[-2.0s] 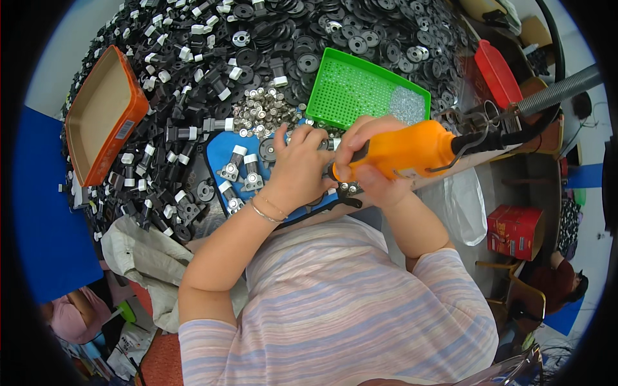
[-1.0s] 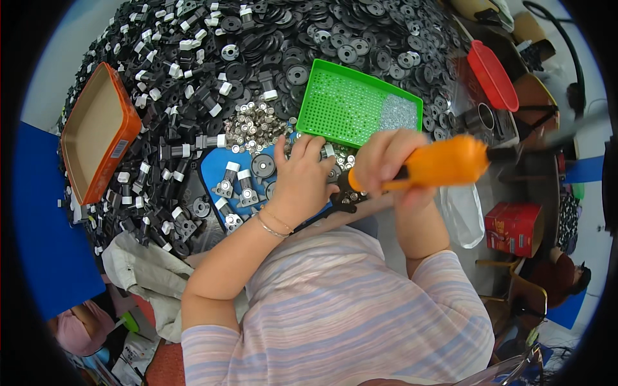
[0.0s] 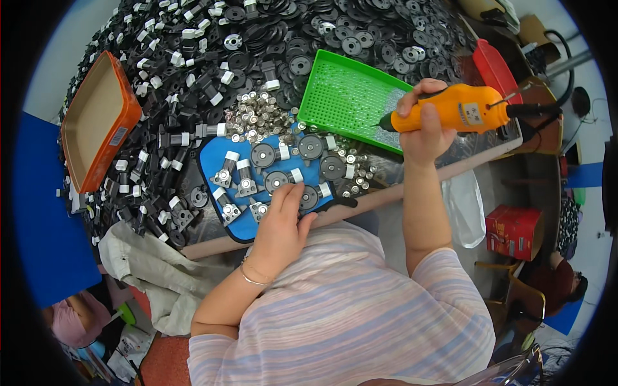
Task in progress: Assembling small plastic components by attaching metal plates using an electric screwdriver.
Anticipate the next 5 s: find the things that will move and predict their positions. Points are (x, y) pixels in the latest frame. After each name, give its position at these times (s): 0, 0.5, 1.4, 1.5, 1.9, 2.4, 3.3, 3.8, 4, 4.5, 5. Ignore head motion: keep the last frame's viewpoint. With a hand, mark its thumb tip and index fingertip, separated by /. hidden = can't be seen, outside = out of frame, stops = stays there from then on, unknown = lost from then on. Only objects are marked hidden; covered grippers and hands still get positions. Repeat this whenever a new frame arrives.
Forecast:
orange electric screwdriver: (447, 111) (440, 106) (401, 179) (395, 177) (389, 183) (456, 121) (440, 104) (403, 182) (385, 175) (360, 172) (460, 115)
right hand: (425, 108)/(427, 85) (415, 102)/(417, 84) (366, 211)/(351, 167) (351, 208)/(343, 167) (334, 215)/(330, 179) (442, 125)/(437, 97) (417, 99)/(421, 83) (363, 214)/(349, 172) (330, 206)/(323, 169) (301, 209)/(303, 181) (434, 112)/(436, 90)

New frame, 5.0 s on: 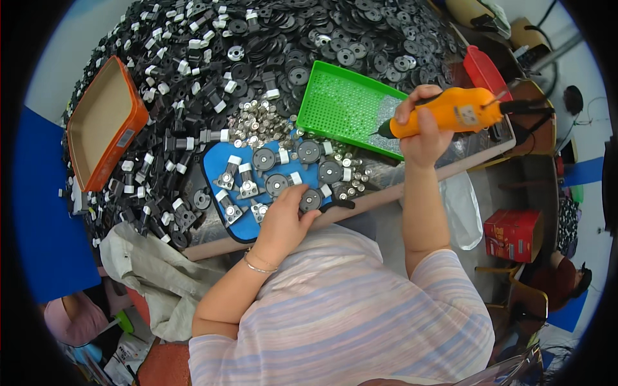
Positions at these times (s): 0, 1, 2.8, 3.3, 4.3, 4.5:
orange electric screwdriver: (444, 113) (438, 112) (427, 107) (421, 103) (333, 141) (325, 145)
left hand: (317, 213)/(306, 188) (315, 215)/(305, 190) (293, 207)/(286, 180) (284, 203)/(267, 178) (289, 198)/(275, 176) (289, 198)/(275, 177)
right hand: (420, 112)/(421, 93) (412, 111)/(414, 93) (399, 105)/(407, 90) (390, 101)/(400, 86) (288, 170)/(287, 143) (278, 175)/(280, 150)

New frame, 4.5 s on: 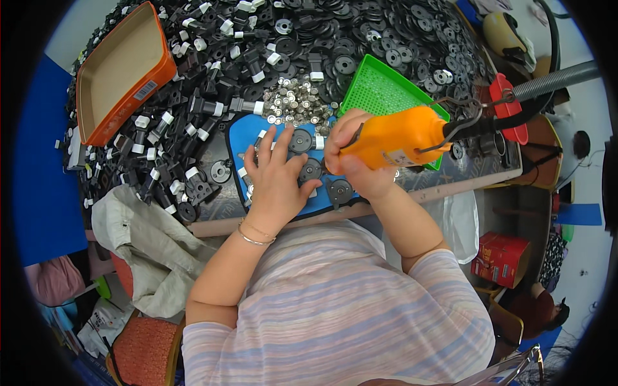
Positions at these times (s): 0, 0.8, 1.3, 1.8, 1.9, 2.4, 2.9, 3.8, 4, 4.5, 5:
orange electric screwdriver: (391, 141) (466, 118) (461, 114) (479, 128) (465, 137) (365, 137) (454, 118) (455, 111) (458, 111) (409, 146) (387, 134)
right hand: (339, 161)/(340, 135) (445, 108)/(453, 96) (439, 105)/(445, 91) (465, 126)/(460, 101) (448, 144)/(435, 112) (307, 159)/(311, 135) (418, 135)/(408, 98) (428, 104)/(434, 91) (433, 104)/(438, 91) (359, 167)/(354, 131) (338, 157)/(332, 129)

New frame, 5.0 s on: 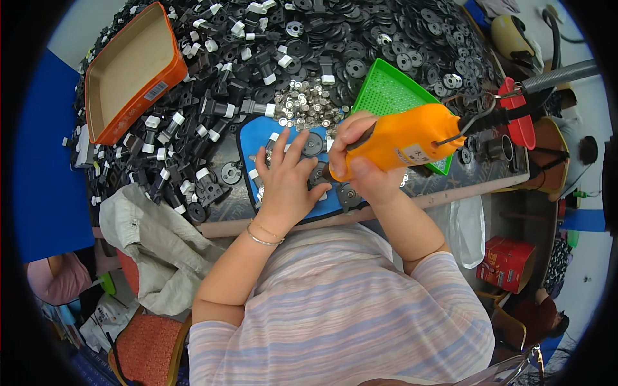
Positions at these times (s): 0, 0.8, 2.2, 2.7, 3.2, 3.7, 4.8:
orange electric screwdriver: (398, 141) (427, 152) (387, 155) (367, 162) (460, 137) hidden (469, 142)
left hand: (323, 188)/(315, 164) (321, 181)/(320, 176) (320, 183)/(314, 164) (318, 179)/(314, 166) (308, 164)/(321, 138) (307, 158)/(318, 137) (302, 160)/(309, 133)
right hand: (349, 162)/(344, 134) (392, 168)/(382, 132) (327, 179)/(330, 150) (319, 195)/(318, 169) (449, 146)/(434, 114) unknown

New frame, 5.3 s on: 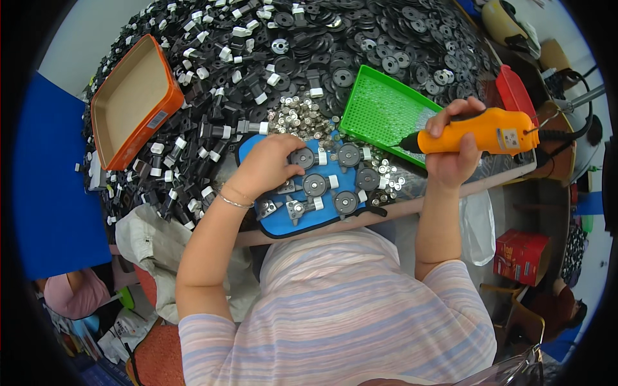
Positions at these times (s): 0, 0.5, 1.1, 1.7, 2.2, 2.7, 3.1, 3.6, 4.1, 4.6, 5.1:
orange electric screwdriver: (473, 133) (457, 114) (451, 109) (399, 121) (381, 107) (453, 97) (452, 95) (453, 97) (464, 107) (370, 114) (354, 102)
black plastic assembly with round disc and white end: (301, 158) (324, 152) (323, 152) (317, 153) stops
left hand: (301, 172)/(304, 147) (314, 169)/(319, 143) stops
right hand: (470, 140)/(466, 100) (427, 105)/(439, 93) (423, 100)/(433, 93) (346, 133)/(355, 114) (333, 131)/(342, 107) (421, 85)/(435, 78) (420, 85)/(433, 78) (422, 84)/(436, 79) (432, 94)/(447, 85) (312, 131)/(323, 113) (311, 126)/(318, 103)

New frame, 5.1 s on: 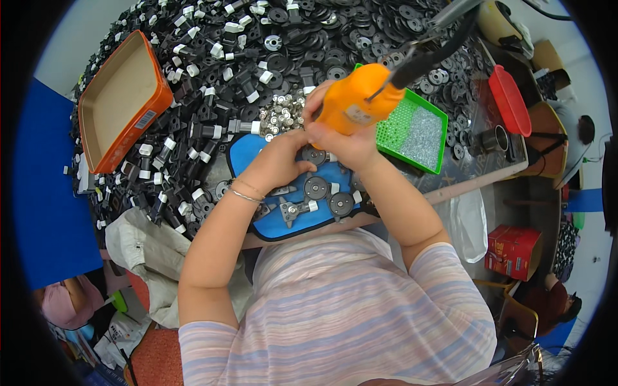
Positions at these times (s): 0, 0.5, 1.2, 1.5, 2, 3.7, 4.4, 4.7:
orange electric screwdriver: (353, 102) (452, 107) (455, 109) (428, 126) (357, 122) (463, 114) (403, 156) (422, 158)
left hand: (314, 168)/(316, 143) (310, 170)/(313, 145) (307, 171)/(311, 144) (312, 169)/(314, 144) (311, 170)/(314, 147) (310, 169)/(315, 142) (250, 172)/(243, 153) (258, 129)/(257, 117)
right hand: (309, 127)/(316, 103) (419, 99)/(432, 87) (423, 101)/(433, 89) (384, 136)/(386, 109) (302, 147)/(310, 129) (437, 101)/(449, 93) (374, 170)/(370, 136) (399, 165)/(398, 137)

